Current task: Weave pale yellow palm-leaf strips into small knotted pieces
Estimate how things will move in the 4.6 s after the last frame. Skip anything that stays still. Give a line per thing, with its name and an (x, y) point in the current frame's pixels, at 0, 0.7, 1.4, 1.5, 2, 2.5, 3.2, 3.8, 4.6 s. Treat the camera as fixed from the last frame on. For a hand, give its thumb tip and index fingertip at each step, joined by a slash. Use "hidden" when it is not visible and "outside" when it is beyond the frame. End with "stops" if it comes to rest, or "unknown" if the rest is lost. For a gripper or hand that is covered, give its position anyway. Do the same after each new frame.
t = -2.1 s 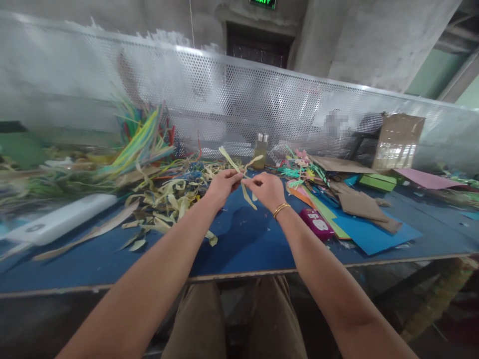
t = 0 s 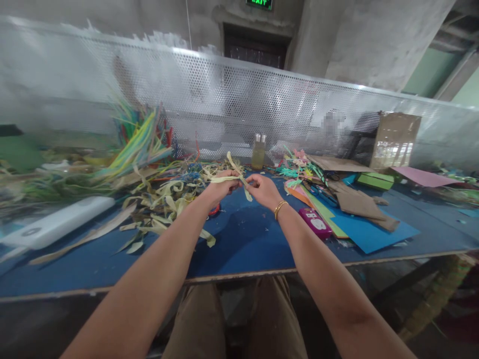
left hand: (241, 185)/(240, 182) (247, 179)/(242, 178) (245, 175)/(243, 176) (244, 175)/(242, 175) (245, 178)/(245, 177) (243, 179)/(244, 178) (248, 187)/(248, 183) (248, 185)/(246, 185) (252, 188)/(248, 189)
right hand: (247, 187)/(245, 186) (246, 180)/(248, 183) (247, 177)/(246, 183) (251, 173)/(251, 180) (249, 179)/(246, 175) (249, 180)/(246, 181) (249, 172)/(249, 176) (249, 173)/(249, 177) (247, 177)/(249, 184)

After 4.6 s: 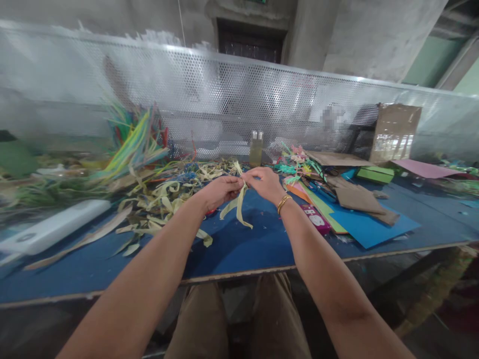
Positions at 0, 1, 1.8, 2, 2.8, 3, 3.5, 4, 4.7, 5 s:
left hand: (248, 187)/(245, 187) (249, 187)/(251, 187) (241, 172)/(240, 180) (240, 171)/(239, 178) (243, 177)/(239, 177) stops
right hand: (242, 175)/(245, 182) (245, 171)/(248, 174) (246, 175)/(245, 179) (246, 177)/(245, 177) (244, 175)/(247, 177) (241, 180)/(244, 181) (243, 182)/(245, 185) (243, 186)/(245, 187) (243, 181)/(246, 183) (249, 176)/(243, 176)

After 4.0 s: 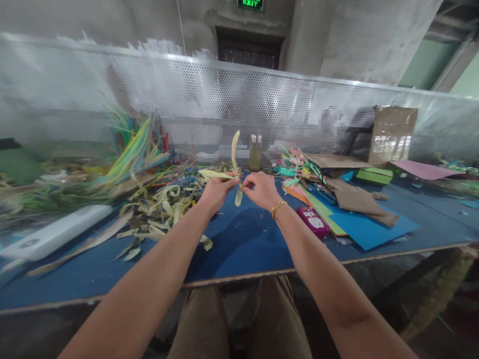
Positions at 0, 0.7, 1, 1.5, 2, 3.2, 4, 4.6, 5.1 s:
left hand: (241, 181)/(238, 178) (240, 184)/(240, 176) (242, 182)/(239, 179) (243, 182)/(242, 185) (241, 185)/(243, 184) (243, 182)/(242, 180) (243, 180)/(240, 185) (245, 182)/(241, 188) (242, 181)/(242, 179)
right hand: (243, 189)/(244, 190) (242, 184)/(246, 187) (248, 179)/(243, 179) (244, 184)/(245, 186) (247, 186)/(246, 188) (240, 182)/(247, 186) (238, 184)/(244, 188) (238, 189)/(244, 195) (244, 185)/(246, 188)

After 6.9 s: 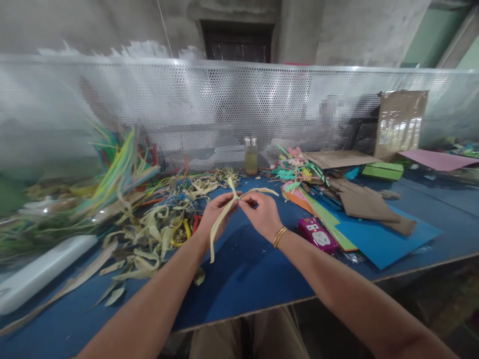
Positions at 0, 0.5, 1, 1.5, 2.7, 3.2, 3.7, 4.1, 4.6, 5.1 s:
pale yellow knotted palm-leaf strips: (237, 198) (235, 196) (234, 195) (232, 193) (239, 195) (235, 194) (237, 196) (238, 198) (242, 202) (247, 211)
left hand: (240, 202)/(239, 194) (240, 200)/(239, 191) (236, 197)/(239, 192) (230, 191)/(237, 188) (241, 201)/(241, 197) (237, 199)/(237, 196) (240, 202)/(240, 200) (241, 203)/(241, 202) (245, 208)/(244, 208) (252, 220)/(252, 218)
right hand: (242, 202)/(239, 205) (241, 203)/(239, 205) (239, 207)/(241, 213) (238, 203)/(236, 202) (245, 199)/(242, 204) (245, 198)/(241, 199) (245, 199)/(241, 202) (245, 200)/(244, 204) (250, 191)/(245, 193) (239, 202)/(246, 207)

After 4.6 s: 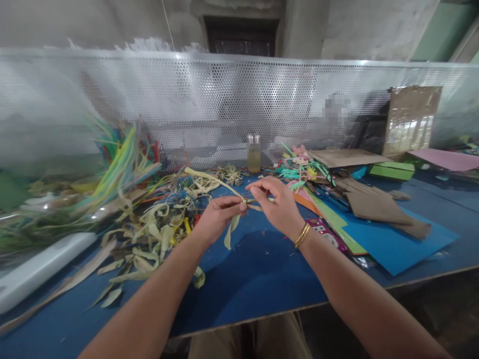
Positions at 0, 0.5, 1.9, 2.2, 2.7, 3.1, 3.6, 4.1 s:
pale yellow knotted palm-leaf strips: (244, 201) (250, 211) (241, 203) (241, 202) (245, 211) (240, 194) stops
left hand: (248, 208)/(246, 207) (255, 220)/(255, 218) (244, 197)/(247, 202) (242, 194)/(244, 203) (250, 210)/(248, 211) (239, 195)/(243, 194) (241, 197)/(240, 188) (240, 198)/(236, 191)
right hand: (253, 190)/(248, 192) (241, 202)/(248, 207) (245, 207)/(258, 216) (250, 203)/(253, 208) (253, 202)/(255, 207) (252, 190)/(259, 194) (243, 207)/(245, 213) (239, 214)/(241, 217)

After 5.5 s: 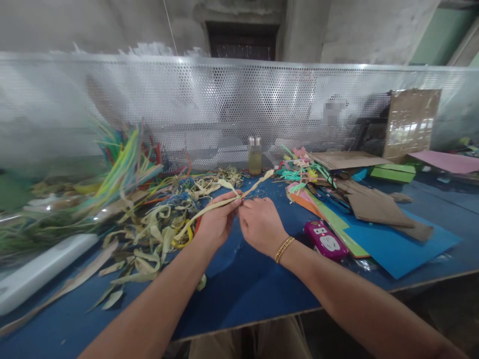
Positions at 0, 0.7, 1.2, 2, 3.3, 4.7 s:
pale yellow knotted palm-leaf strips: (242, 197) (244, 197) (246, 197) (243, 196) (243, 196) (249, 204)
left hand: (244, 201)/(239, 193) (245, 202)/(245, 200) (248, 202)/(247, 204) (243, 199)/(241, 195) (243, 196)/(241, 195) (252, 203)/(251, 209)
right hand: (241, 214)/(242, 219) (250, 198)/(253, 202) (251, 198)/(247, 200) (246, 201)/(248, 198) (251, 197)/(251, 201) (247, 195)/(251, 201)

